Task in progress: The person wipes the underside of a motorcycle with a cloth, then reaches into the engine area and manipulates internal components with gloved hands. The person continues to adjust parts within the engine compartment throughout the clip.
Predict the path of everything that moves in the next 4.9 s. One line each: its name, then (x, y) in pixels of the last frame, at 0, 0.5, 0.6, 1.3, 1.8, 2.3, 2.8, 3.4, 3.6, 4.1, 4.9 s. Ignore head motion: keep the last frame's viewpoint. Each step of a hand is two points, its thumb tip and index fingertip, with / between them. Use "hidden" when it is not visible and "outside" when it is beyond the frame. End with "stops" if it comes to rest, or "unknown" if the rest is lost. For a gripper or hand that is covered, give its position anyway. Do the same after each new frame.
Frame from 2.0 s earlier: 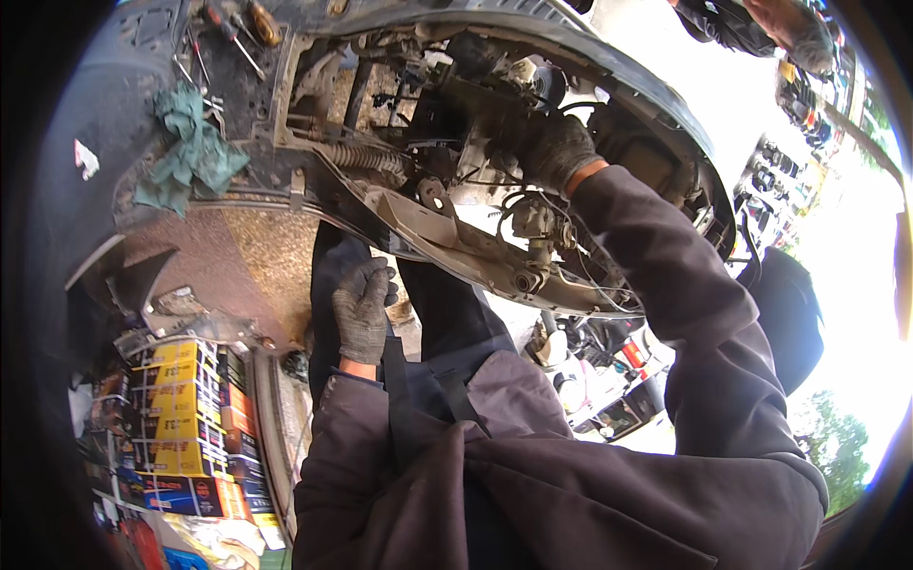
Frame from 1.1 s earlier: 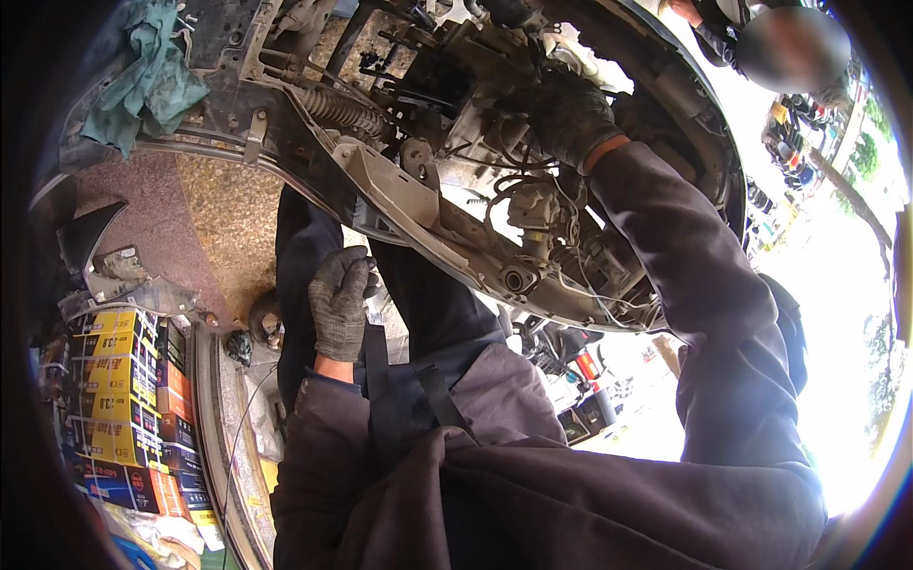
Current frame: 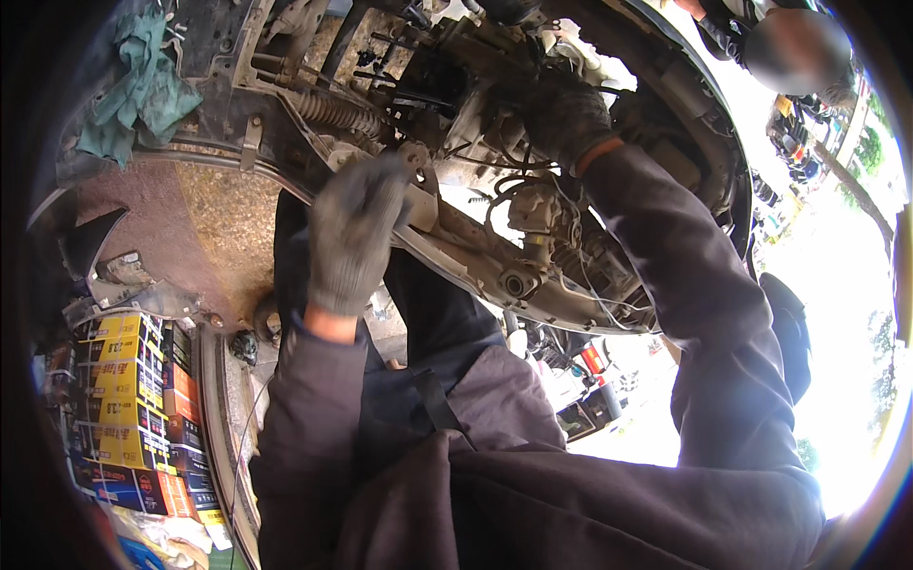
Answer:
left hand: (398, 184)/(404, 170) (457, 110)/(460, 95) (451, 109)/(456, 93) (467, 89)/(456, 85) (465, 87)/(454, 85) (457, 88)/(449, 86) (463, 84)/(447, 81) (456, 87)/(450, 84) (452, 88)/(448, 85) (459, 85)/(443, 82) (454, 82)/(441, 80)
right hand: (529, 107)/(508, 92) (520, 100)/(512, 84) (522, 97)/(514, 81) (519, 135)/(504, 122) (511, 137)/(487, 122) (512, 130)/(490, 113) (502, 139)/(480, 119) (512, 142)/(467, 102) (513, 138)/(467, 92) (514, 144)/(485, 104) (519, 148)/(504, 120)

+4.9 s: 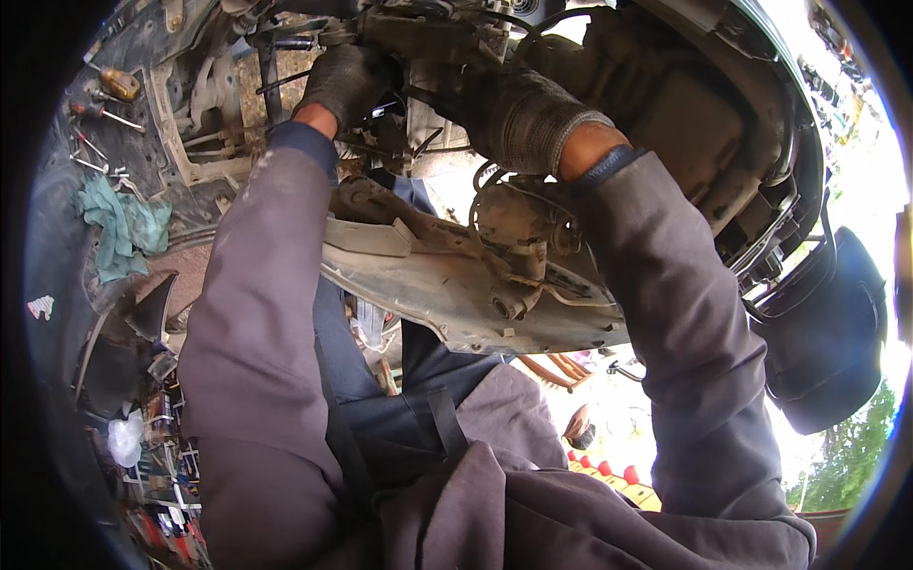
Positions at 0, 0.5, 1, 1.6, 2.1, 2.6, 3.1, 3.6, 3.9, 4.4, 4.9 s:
black utility knife: (445, 104) (504, 124) hidden (857, 155) (860, 147) (857, 153) (849, 147) (866, 138) hidden (457, 106) hidden
left hand: (393, 71)/(384, 71) (391, 83)/(384, 69) (376, 97)/(376, 94) (345, 70)/(339, 66) (158, 300)/(158, 295) (200, 319)/(198, 315) (212, 319)/(213, 315) (244, 323)/(238, 319) (229, 304)/(219, 299) (248, 222)/(234, 212) (247, 216)/(235, 206)
right hand: (487, 125)/(456, 99) (532, 156)/(513, 126) (884, 194)/(857, 166) (864, 174)/(846, 129) (866, 170)/(844, 127) (858, 171)/(841, 150) (844, 152)/(832, 137) (843, 139)/(853, 124) (860, 137)/(858, 120) (488, 125)/(446, 96) (506, 117)/(478, 91)

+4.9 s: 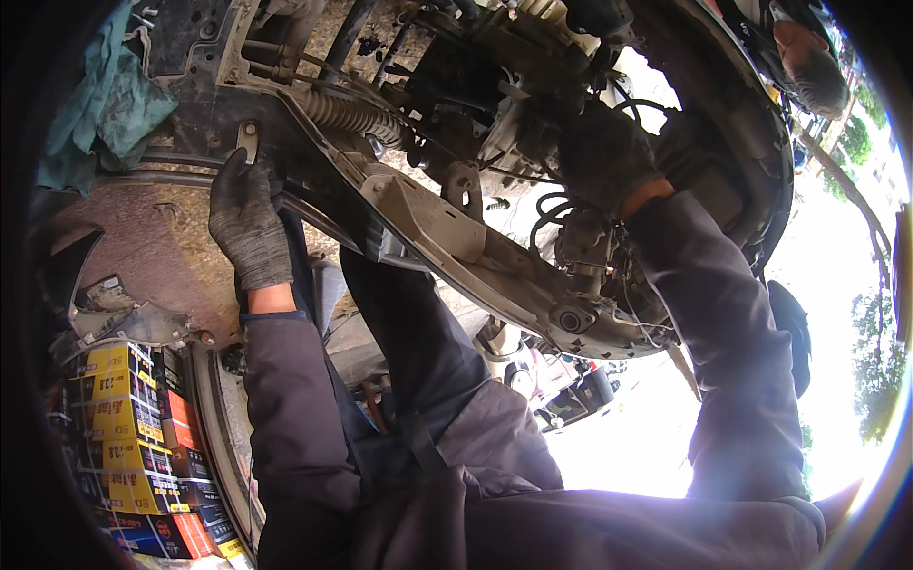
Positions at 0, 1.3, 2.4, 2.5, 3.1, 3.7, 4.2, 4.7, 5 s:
black utility knife: hidden (502, 189) (522, 188) (522, 187) (508, 182) hidden hidden hidden hidden
left hand: (259, 166)/(245, 149) (257, 156)/(246, 139) (257, 153)/(247, 136) (257, 153)/(247, 136) (255, 153)/(250, 135) (254, 153)/(249, 136) (281, 77)/(283, 53) (478, 66)/(491, 59) (476, 48)/(485, 47)
right hand: (579, 162)/(556, 132) (497, 144)/(506, 134) (513, 125)/(512, 124) (513, 124)/(512, 124) (504, 122)/(508, 121) (494, 116)/(499, 111) (486, 118)/(489, 108) (457, 127)/(469, 83) (450, 104)/(464, 81)

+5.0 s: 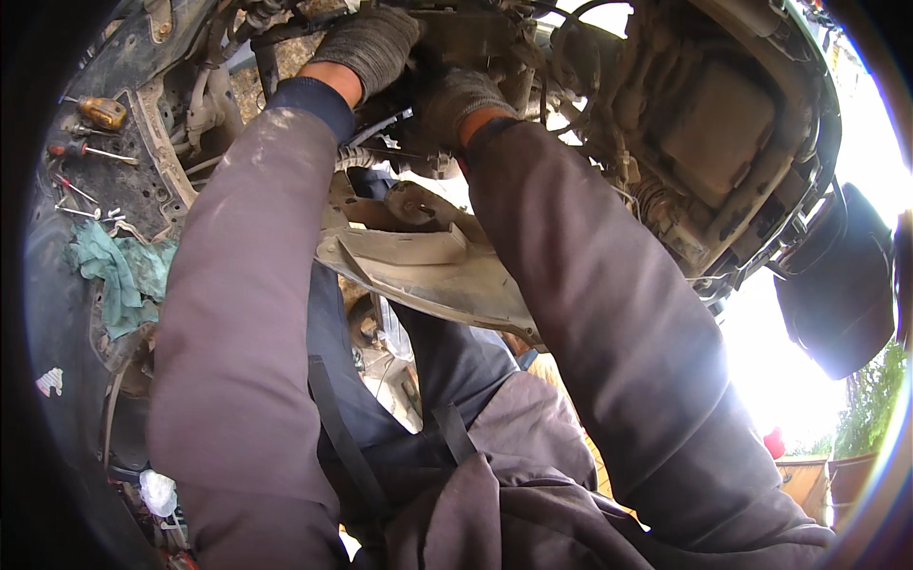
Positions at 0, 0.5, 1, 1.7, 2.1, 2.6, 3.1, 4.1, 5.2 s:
dark metal timing chain: hidden hidden hidden (333, 126) (333, 126) hidden hidden (374, 120) (339, 130)
left hand: (392, 38)/(404, 28) (371, 47)/(375, 40) (366, 39)/(385, 23) (186, 140)/(179, 139) (271, 103)/(261, 83) (365, 67)/(374, 55) (381, 70)/(391, 57) (370, 99)/(377, 90) (295, 164)/(295, 141)
right hand: (397, 104)/(405, 71) (411, 123)/(429, 104) (431, 104)/(433, 92) (442, 104)/(447, 96) (449, 103)/(454, 96) (446, 104)/(435, 87) (443, 106)/(447, 99) (386, 37)/(391, 25) (384, 16)/outside

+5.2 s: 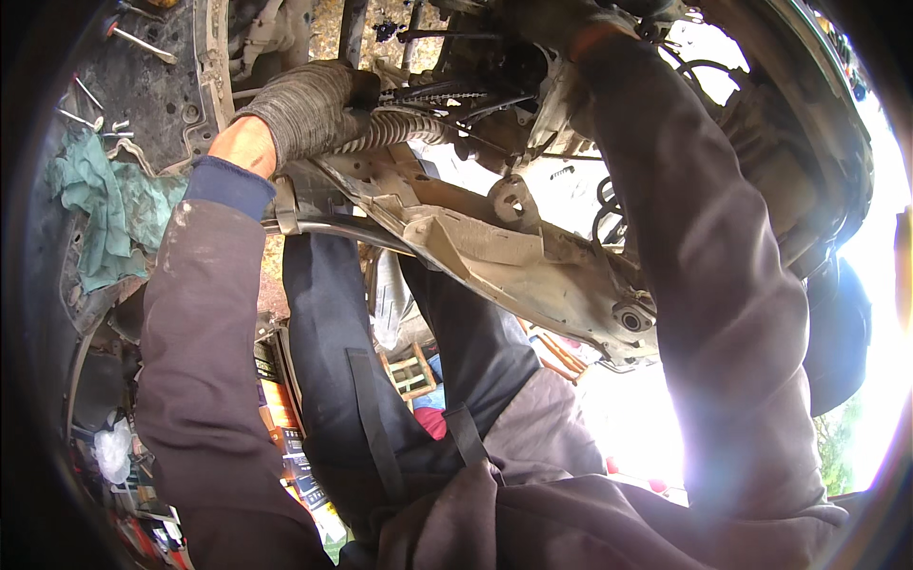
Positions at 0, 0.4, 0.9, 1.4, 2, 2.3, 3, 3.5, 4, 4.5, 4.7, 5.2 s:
dark metal timing chain: (425, 97) (425, 98) (423, 95) (421, 93) (404, 82) (422, 86) hidden hidden hidden hidden hidden hidden
left hand: (367, 120)/(366, 95) (352, 116)/(361, 95) (350, 111)/(360, 87) (347, 108)/(349, 92) (347, 112)/(349, 83) (368, 60)/(372, 39) (460, 16)/(481, 23) (478, 23)/(493, 28) (490, 32)/(501, 35) (443, 66)/(446, 61) (441, 71)/(443, 64) (473, 67)/(474, 60)
right hand: outside outside outside outside (508, 15)/(502, 3) (551, 110)/(546, 90) (546, 112)/(543, 101) (554, 100)/(549, 98) (564, 96)/(551, 92) (574, 104)/(572, 104) stops

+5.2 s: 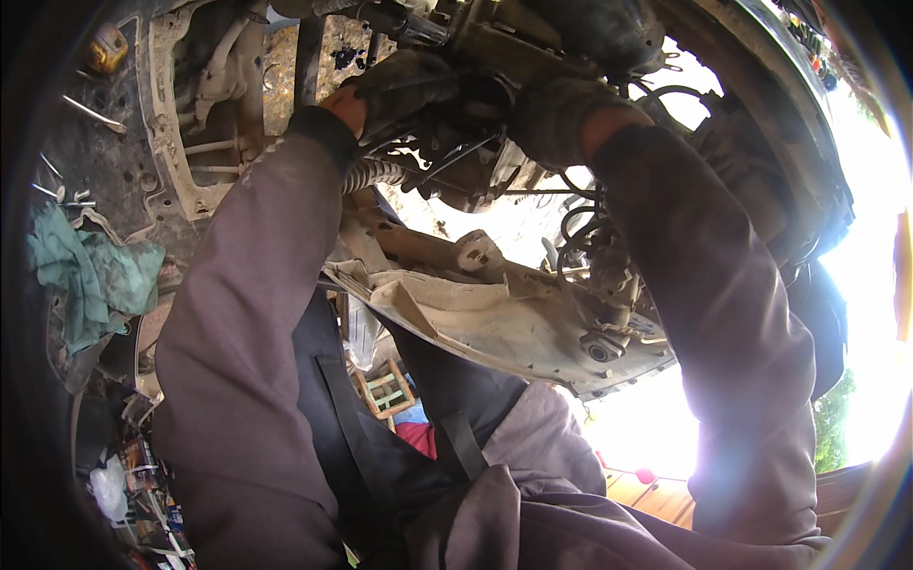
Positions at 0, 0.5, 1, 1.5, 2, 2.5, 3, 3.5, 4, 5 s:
black utility knife: hidden hidden hidden hidden (531, 115) (542, 134) (536, 135) (531, 137) stops
left hand: (433, 99)/(435, 90) (452, 93)/(457, 90) (456, 93)/(462, 86) (458, 89)/(464, 82) (415, 91)/(420, 82) (345, 97)/(345, 81) (264, 207)/(260, 177) (272, 275)/(260, 247) (290, 281)/(270, 253) (290, 281)/(276, 261)
right hand: (541, 133)/(535, 131) (530, 129)/(527, 126) (528, 131)/(529, 129) (519, 131)/(519, 133) (552, 155)/(545, 142) (558, 158)/(554, 141) (558, 148)/(540, 121) (574, 177)/(548, 154) (546, 148)/(513, 135) (543, 151)/(523, 134)

